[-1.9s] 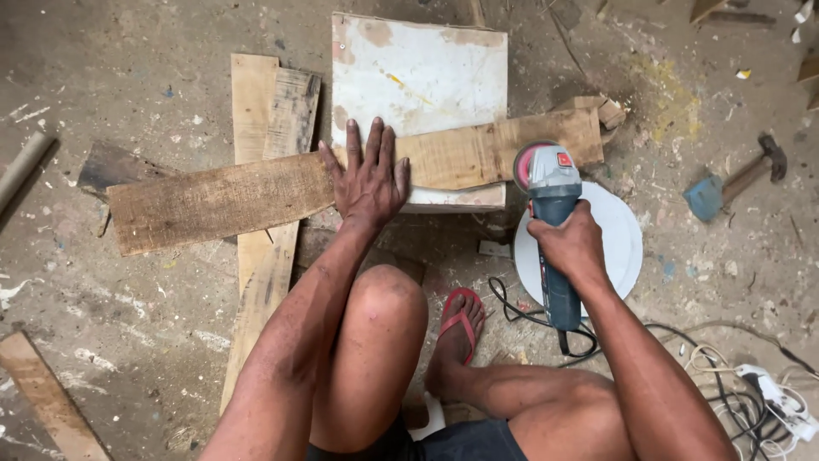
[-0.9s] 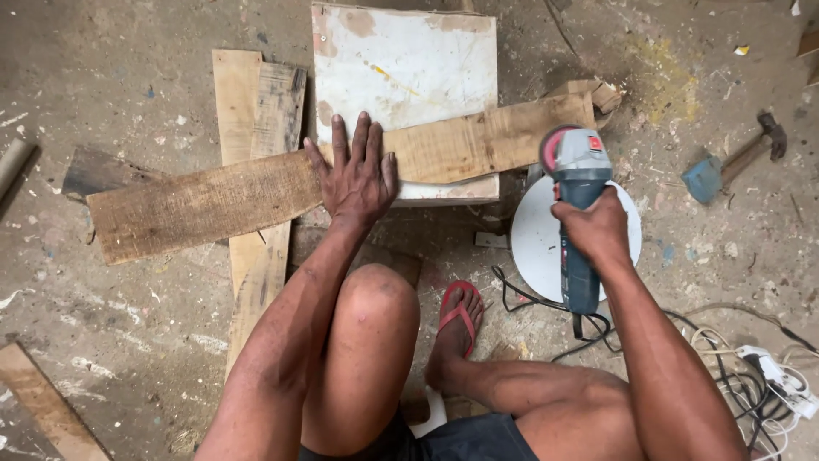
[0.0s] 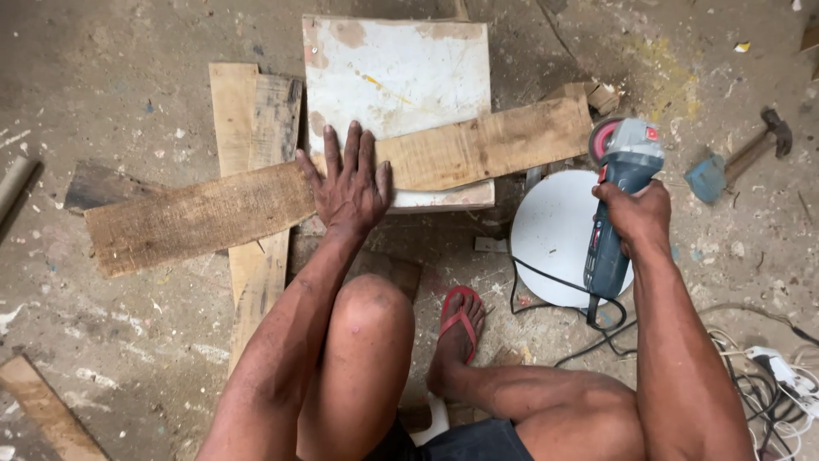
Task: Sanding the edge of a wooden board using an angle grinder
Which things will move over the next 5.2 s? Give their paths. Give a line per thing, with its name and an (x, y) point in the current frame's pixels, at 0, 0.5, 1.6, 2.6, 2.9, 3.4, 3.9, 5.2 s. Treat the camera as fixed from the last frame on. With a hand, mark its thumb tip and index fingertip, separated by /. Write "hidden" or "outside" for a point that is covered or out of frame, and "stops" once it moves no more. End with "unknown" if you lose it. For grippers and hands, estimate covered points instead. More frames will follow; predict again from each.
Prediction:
blue and silver angle grinder: (622, 197) (584, 175) (556, 161) (610, 154) (605, 148) (603, 146) (585, 141) (543, 157)
right hand: (603, 191)/(616, 191) (557, 175)/(582, 173) (528, 159)/(547, 158) (598, 145)/(602, 150) (590, 141)/(592, 143) (589, 139)/(593, 142) (561, 135)/(581, 133) (515, 158)/(541, 151)

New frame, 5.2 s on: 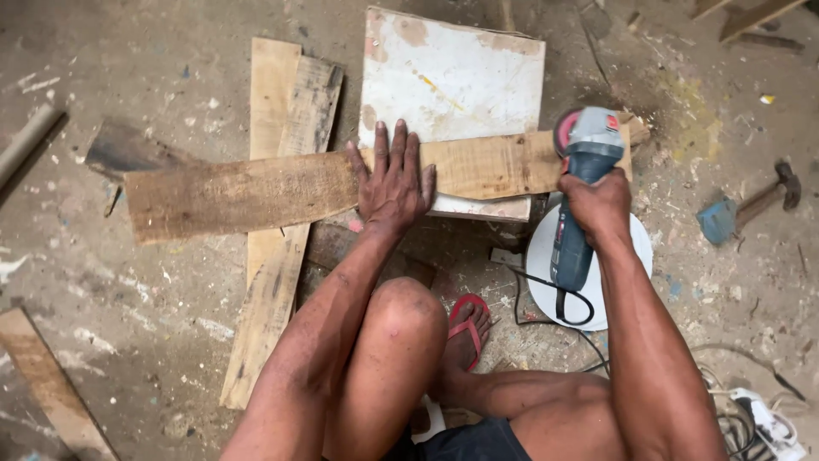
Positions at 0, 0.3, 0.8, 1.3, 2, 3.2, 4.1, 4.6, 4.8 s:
blue and silver angle grinder: (585, 188) (536, 192) (596, 193) (656, 188) (621, 189) (547, 215) (633, 198) (545, 209) (559, 213)
right hand: (558, 185)/(582, 182) (503, 190)/(530, 181) (573, 186)/(586, 184) (650, 175)/(652, 181) (600, 187)/(619, 183) (523, 212)/(552, 203) (614, 191)/(628, 194) (512, 210)/(540, 201) (530, 211)/(555, 202)

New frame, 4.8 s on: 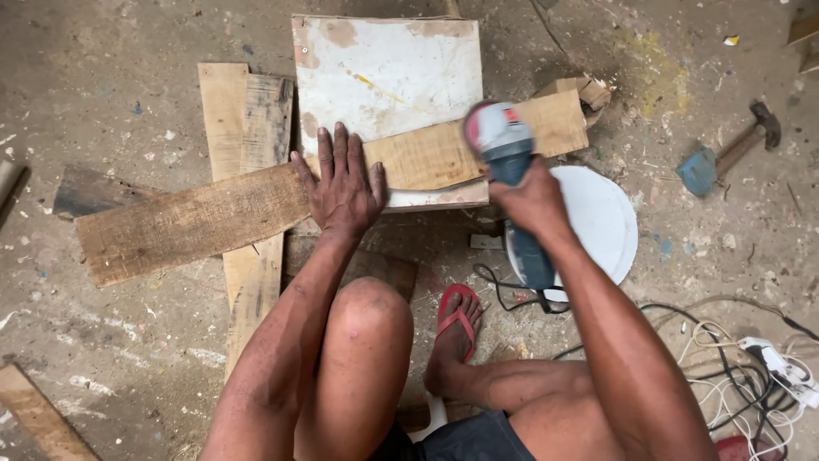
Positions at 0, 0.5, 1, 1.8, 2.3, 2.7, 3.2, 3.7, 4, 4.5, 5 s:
blue and silver angle grinder: (514, 187) (622, 170) (603, 162) (501, 191) (539, 186) (559, 192) (499, 200) (535, 199) (537, 198) (627, 191) (608, 190)
right hand: (483, 190)/(510, 176) (609, 162)/(615, 163) (589, 156)/(594, 154) (475, 198)/(507, 182) (509, 188)/(534, 184) (525, 195)/(552, 184) (475, 204)/(507, 188) (509, 205)/(532, 192) (510, 202)/(538, 191) (601, 180)/(623, 184) (582, 184)/(605, 186)

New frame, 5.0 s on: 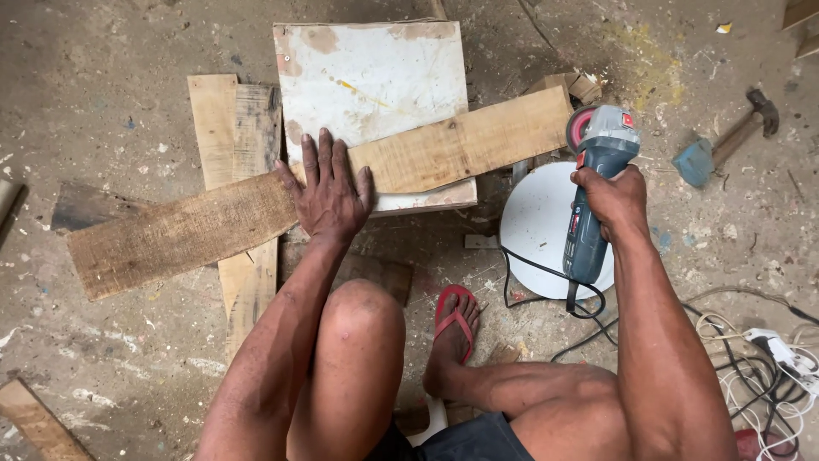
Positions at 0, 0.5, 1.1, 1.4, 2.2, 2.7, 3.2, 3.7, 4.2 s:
blue and silver angle grinder: (598, 186) (592, 192) (595, 198) (589, 205) (574, 206) (549, 210) (495, 212) (572, 178) (537, 176)
right hand: (570, 180)/(594, 182) (568, 187)/(593, 184) (566, 193)/(592, 193) (569, 202)/(591, 197) (547, 205)/(577, 195) (520, 212)/(551, 200) (475, 220)/(503, 197) (544, 177)/(569, 168) (508, 179)/(535, 167)

